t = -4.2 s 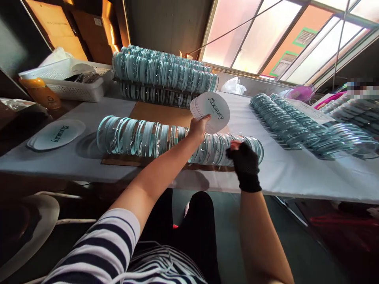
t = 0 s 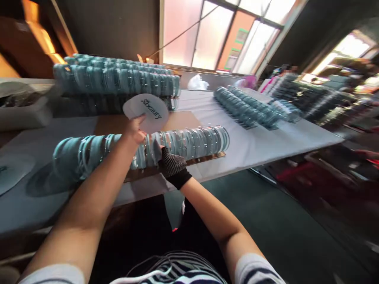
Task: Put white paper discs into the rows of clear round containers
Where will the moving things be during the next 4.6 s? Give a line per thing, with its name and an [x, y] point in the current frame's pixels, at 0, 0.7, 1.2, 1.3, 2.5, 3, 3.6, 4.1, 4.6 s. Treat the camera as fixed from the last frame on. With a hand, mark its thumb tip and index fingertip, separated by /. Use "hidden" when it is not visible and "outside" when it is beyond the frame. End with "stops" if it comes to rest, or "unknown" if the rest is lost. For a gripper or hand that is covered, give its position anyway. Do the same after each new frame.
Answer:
stack of white paper discs: [146, 113] [143, 113] [153, 112] [155, 112] [155, 116] [134, 108] [137, 111] [135, 113] [135, 113]
white paper disc: hidden hidden hidden hidden hidden [180, 143] [157, 155] [154, 152] hidden
left hand: [148, 115]/[147, 108] [144, 114]/[143, 109] [154, 114]/[148, 107] [155, 114]/[149, 107] [153, 122]/[152, 121] [135, 110]/[128, 106] [136, 112]/[132, 106] [133, 114]/[129, 107] [133, 113]/[127, 107]
right hand: [161, 159]/[160, 149] [158, 159]/[156, 160] [163, 156]/[167, 160] [167, 155]/[171, 159] [171, 135]/[180, 114] [187, 152]/[198, 142] [163, 160]/[164, 151] [157, 153]/[160, 154] [150, 158]/[152, 162]

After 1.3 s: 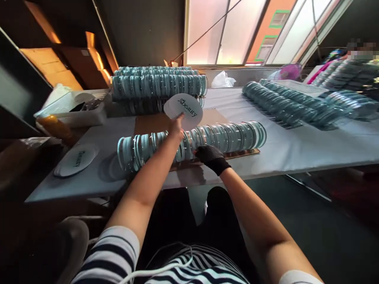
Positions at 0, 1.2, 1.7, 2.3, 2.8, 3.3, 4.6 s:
stack of white paper discs: [184, 111] [187, 114] [166, 108] [169, 110] [166, 112] [167, 113] hidden
white paper disc: hidden hidden [210, 139] [185, 151] [182, 148] hidden hidden
left hand: [184, 113]/[178, 106] [185, 120]/[183, 118] [168, 109]/[161, 106] [168, 111]/[164, 107] [165, 113]/[161, 108] [166, 113]/[160, 108] unknown
right hand: [194, 151]/[197, 155] [201, 131]/[211, 111] [218, 147]/[228, 138] [191, 155]/[192, 147] [185, 149]/[187, 150] [180, 153]/[180, 157] [171, 154]/[173, 146]

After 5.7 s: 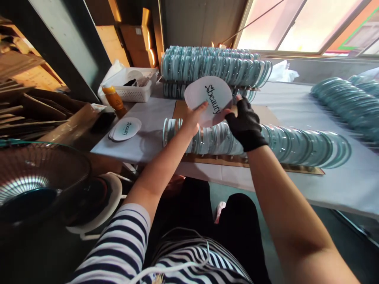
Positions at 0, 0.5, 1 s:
stack of white paper discs: [207, 100] [194, 92] [182, 98]
white paper disc: hidden [233, 130] [191, 137]
left hand: [206, 102]/[203, 94] [194, 95]/[192, 86] [180, 95]/[181, 93]
right hand: [227, 114]/[238, 96] [243, 133]/[250, 116] [194, 146]/[194, 134]

